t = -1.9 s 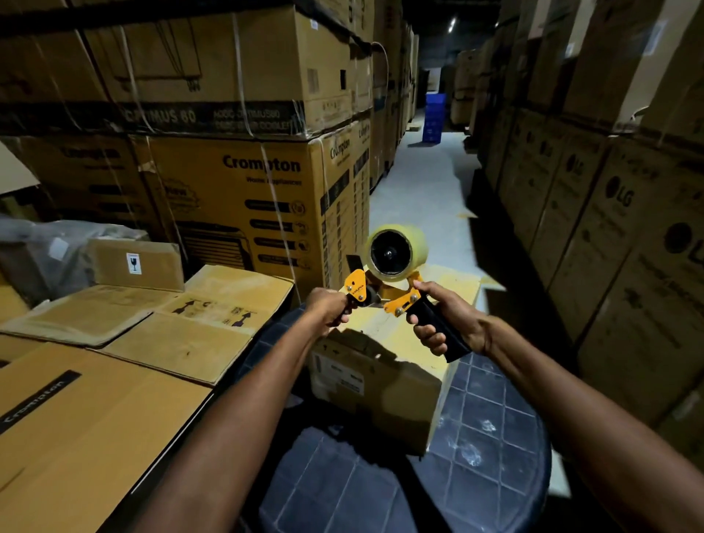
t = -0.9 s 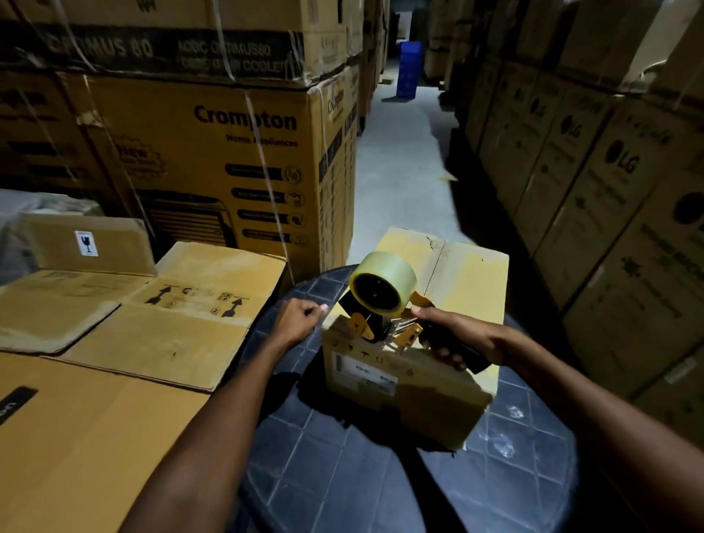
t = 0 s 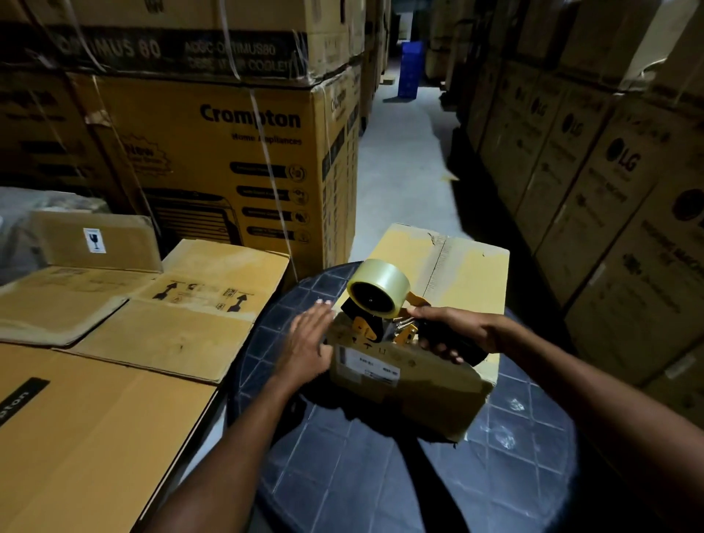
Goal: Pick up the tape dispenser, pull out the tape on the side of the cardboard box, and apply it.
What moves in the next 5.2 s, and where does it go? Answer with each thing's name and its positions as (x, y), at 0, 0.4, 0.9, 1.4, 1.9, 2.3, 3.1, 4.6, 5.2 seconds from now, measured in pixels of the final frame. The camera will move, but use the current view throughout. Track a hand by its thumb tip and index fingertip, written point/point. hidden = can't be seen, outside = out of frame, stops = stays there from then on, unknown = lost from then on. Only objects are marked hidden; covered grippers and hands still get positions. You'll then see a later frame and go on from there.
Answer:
orange and black tape dispenser with tape roll: (396, 319) (405, 322) (472, 344) (478, 349) (536, 366) (543, 371) (605, 401) (598, 437) (559, 425)
left hand: (322, 343)/(331, 314) (332, 352)/(340, 318) (334, 351)/(343, 308) (376, 368)/(382, 321) (376, 372)/(383, 323) (415, 379)/(419, 333) (452, 382)/(451, 345) (469, 379)/(452, 349) (459, 379)/(447, 345)
right hand: (411, 310)/(427, 346) (414, 313)/(431, 346) (478, 336)/(492, 376) (478, 338)/(491, 376) (534, 354)/(544, 394) (533, 357)/(548, 398) (583, 383)/(590, 425) (578, 428)/(560, 466) (549, 427)/(523, 439)

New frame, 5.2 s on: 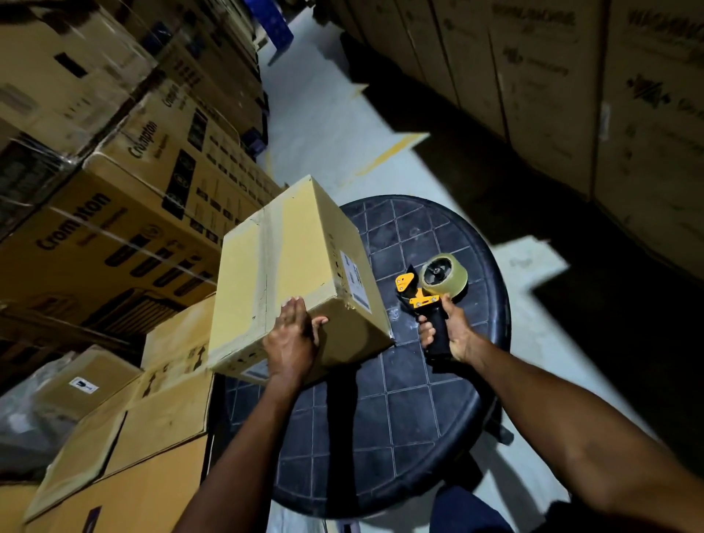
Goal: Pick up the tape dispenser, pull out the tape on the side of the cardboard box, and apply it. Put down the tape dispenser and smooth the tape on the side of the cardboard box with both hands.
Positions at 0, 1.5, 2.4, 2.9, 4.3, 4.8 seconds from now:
left hand: (319, 321)/(297, 300) (309, 313)/(302, 317) (307, 314)/(303, 314) (306, 316)/(301, 317) (262, 341)/(262, 330) (260, 343)/(262, 327)
right hand: (449, 293)/(424, 321) (347, 306)/(341, 286) (349, 304)/(318, 289) (340, 309)/(342, 294) (299, 330)/(290, 314) (283, 333)/(269, 321)

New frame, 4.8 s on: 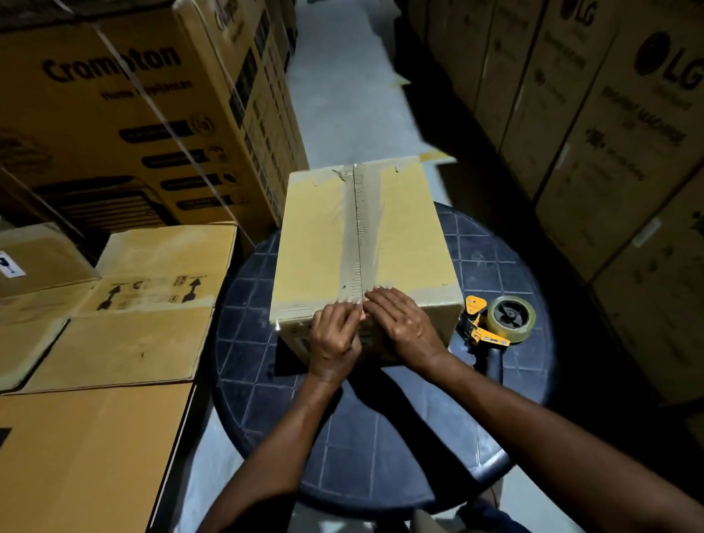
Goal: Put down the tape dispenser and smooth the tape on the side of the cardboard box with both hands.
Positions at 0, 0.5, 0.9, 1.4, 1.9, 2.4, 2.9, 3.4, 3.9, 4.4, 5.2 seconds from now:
left hand: (346, 317)/(358, 302) (345, 322)/(357, 303) (331, 315)/(339, 296) (287, 334)/(300, 306) (284, 331)/(285, 307) (272, 337)/(272, 314) (277, 341)/(280, 324) (299, 355)/(282, 320) (309, 388)/(317, 350) (307, 347)/(292, 318) (408, 331)/(383, 296)
right hand: (381, 317)/(368, 298) (436, 312)/(413, 296) (375, 319)/(363, 295) (373, 314)/(362, 297) (330, 328)/(318, 303) (323, 328)/(302, 309) (323, 328)/(302, 308) (318, 341)/(300, 308) (328, 343)/(300, 305) (381, 323)/(350, 300) (468, 282)/(453, 296)

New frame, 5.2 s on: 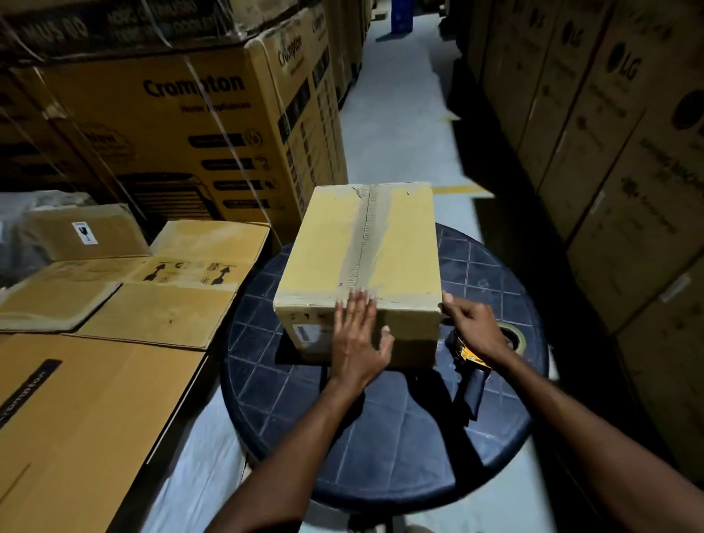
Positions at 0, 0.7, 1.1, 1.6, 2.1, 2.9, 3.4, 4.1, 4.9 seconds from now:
small taped cardboard box: (361, 273) (340, 283) (341, 272) (334, 270) (325, 267) (318, 275) (331, 273) (334, 270) (358, 263)
left hand: (386, 328)/(370, 294) (367, 346)/(357, 319) (273, 333)/(271, 305) (345, 322)/(310, 284) (314, 319)/(276, 276) (399, 312)/(373, 284) (324, 338)/(314, 292) (334, 322)/(319, 284) (396, 318)/(377, 263)
right hand: (445, 293)/(435, 307) (404, 320)/(397, 285) (382, 308)/(367, 263) (386, 291)/(399, 242) (389, 298)/(393, 254) (427, 311)/(408, 283) (406, 304)/(401, 251) (417, 276)/(400, 242) (433, 324)/(444, 291)

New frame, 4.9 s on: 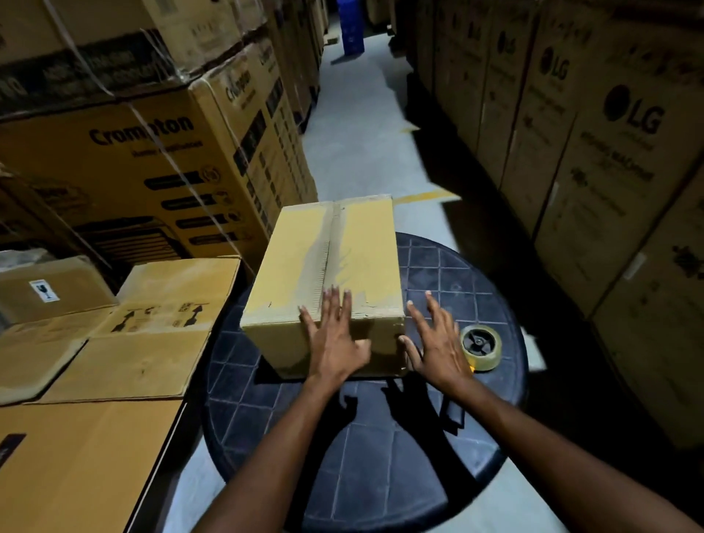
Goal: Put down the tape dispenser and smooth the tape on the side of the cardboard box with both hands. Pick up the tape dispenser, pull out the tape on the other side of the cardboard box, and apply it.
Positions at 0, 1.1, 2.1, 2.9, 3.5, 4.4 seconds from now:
orange and black tape dispenser with tape roll: (471, 363) (471, 354) (475, 284) (376, 243) (349, 230) (309, 255)
small taped cardboard box: (328, 286) (335, 299) stops
left hand: (368, 338)/(342, 286) (409, 336)/(392, 292) (411, 318)/(392, 295) (336, 284)/(313, 257) (279, 260)/(296, 280) (257, 284)/(262, 286)
right hand: (405, 338)/(412, 304) (486, 364)/(460, 384) (480, 291)/(466, 309) (378, 248)/(375, 272) (350, 238)/(355, 256) (314, 250)/(331, 283)

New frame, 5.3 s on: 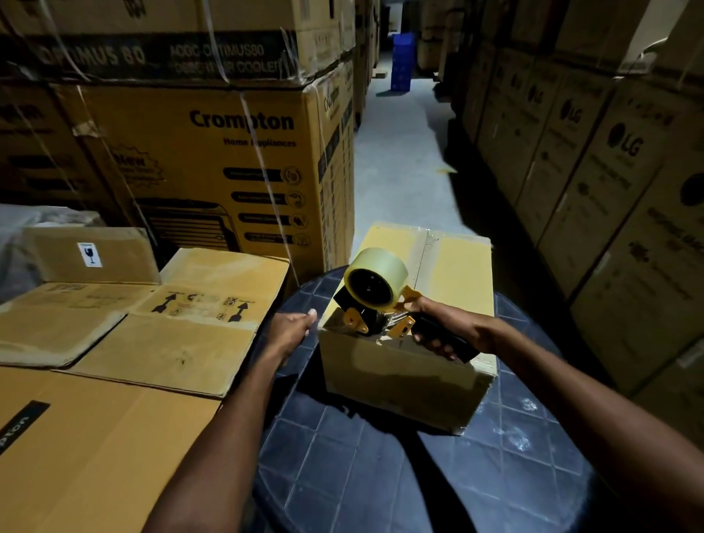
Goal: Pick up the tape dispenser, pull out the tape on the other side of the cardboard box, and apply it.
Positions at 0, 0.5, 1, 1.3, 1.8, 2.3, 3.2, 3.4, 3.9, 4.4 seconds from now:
orange and black tape dispenser with tape roll: (392, 312) (388, 318) (382, 321) (382, 323) (431, 332) (442, 338) (489, 352) (495, 354) (542, 369) (562, 380)
left hand: (315, 312)/(312, 331) (316, 322)/(318, 344) (332, 361)/(330, 343) (329, 364)/(328, 351) (323, 358)/(330, 316) (372, 367)/(364, 321) (400, 377)/(397, 328) (398, 376)/(396, 330) (424, 380)/(415, 330) (451, 383)/(439, 342)
right hand: (408, 303)/(421, 340) (404, 311)/(418, 344) (395, 311)/(416, 345) (396, 312)/(416, 347) (452, 323)/(469, 358) (460, 332)/(475, 370) (511, 341)/(533, 376) (515, 345)/(536, 379) (562, 366)/(582, 401) (585, 378)/(586, 413)

